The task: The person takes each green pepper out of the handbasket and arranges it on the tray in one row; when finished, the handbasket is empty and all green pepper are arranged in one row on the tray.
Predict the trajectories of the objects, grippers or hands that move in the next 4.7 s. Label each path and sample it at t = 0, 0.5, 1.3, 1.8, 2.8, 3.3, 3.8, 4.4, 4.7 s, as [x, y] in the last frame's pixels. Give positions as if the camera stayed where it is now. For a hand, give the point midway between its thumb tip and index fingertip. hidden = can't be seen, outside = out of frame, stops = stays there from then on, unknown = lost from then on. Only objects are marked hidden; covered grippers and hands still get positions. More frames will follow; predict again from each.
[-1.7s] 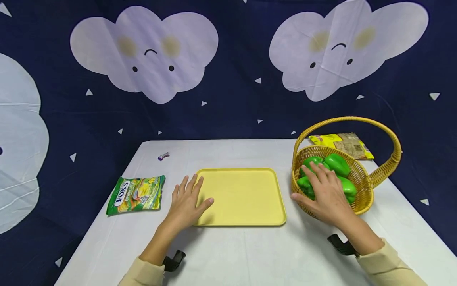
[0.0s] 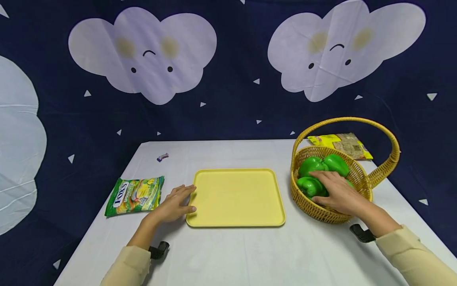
green bell pepper: [310, 188] [310, 188] [308, 188] [308, 188] [312, 181] [309, 176] [290, 178] [267, 183] [258, 186]
right hand: [313, 186] [310, 187] [308, 188] [307, 189] [312, 182] [311, 176] [293, 177] [270, 182] [260, 185]

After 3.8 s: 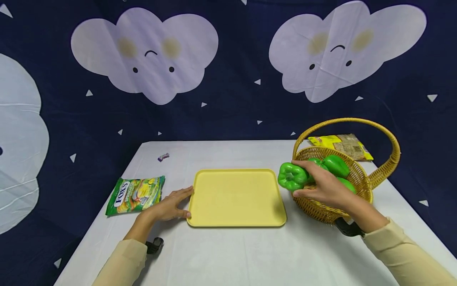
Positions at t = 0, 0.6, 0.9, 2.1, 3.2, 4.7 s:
green bell pepper: [293, 176] [270, 181] [260, 184] [233, 188] [211, 189] [201, 191]
right hand: [294, 177] [271, 182] [261, 185] [234, 186] [215, 185] [206, 184]

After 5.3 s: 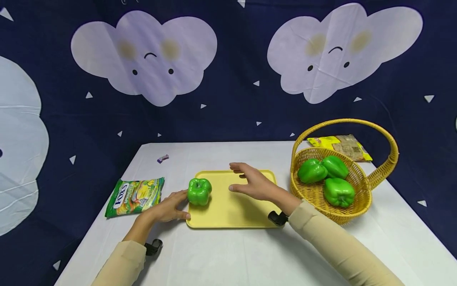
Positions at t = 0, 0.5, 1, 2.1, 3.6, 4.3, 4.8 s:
right hand: [230, 176] [265, 166] [295, 159] [312, 158] [310, 168] [303, 170] [303, 171]

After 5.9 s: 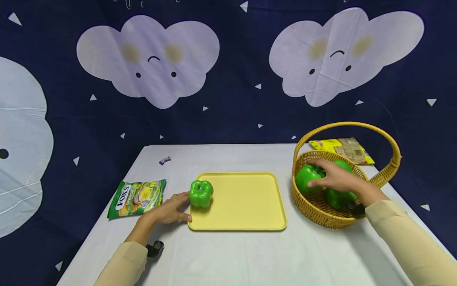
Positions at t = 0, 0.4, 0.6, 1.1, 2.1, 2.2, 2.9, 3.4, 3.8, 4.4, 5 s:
green bell pepper: [311, 179] [312, 174] [312, 172] [302, 173] [264, 184] [260, 186] [246, 189] [238, 192] [233, 192] [227, 193] [224, 192]
right hand: [308, 173] [310, 169] [310, 167] [301, 169] [262, 183] [258, 184] [244, 187] [238, 190] [233, 191] [228, 191] [225, 191]

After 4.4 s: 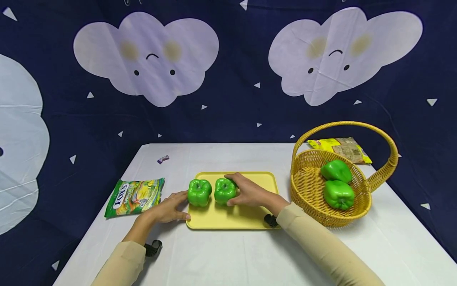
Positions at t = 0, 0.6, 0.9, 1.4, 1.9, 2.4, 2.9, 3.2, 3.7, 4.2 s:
right hand: [226, 190] [224, 190] [223, 190] [226, 189] [239, 176] [261, 170] [288, 169] [307, 174] [330, 182] [335, 187]

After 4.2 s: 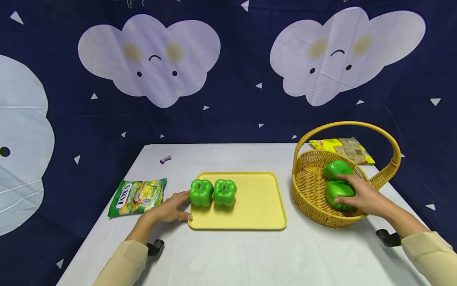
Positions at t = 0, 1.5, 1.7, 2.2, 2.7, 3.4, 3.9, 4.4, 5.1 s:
green bell pepper: [340, 195] [327, 198] [325, 197] [323, 196] [323, 196] [323, 180] [313, 176] [291, 179] [265, 189]
right hand: [337, 188] [328, 197] [326, 196] [321, 196] [321, 195] [324, 177] [315, 172] [294, 175] [267, 187]

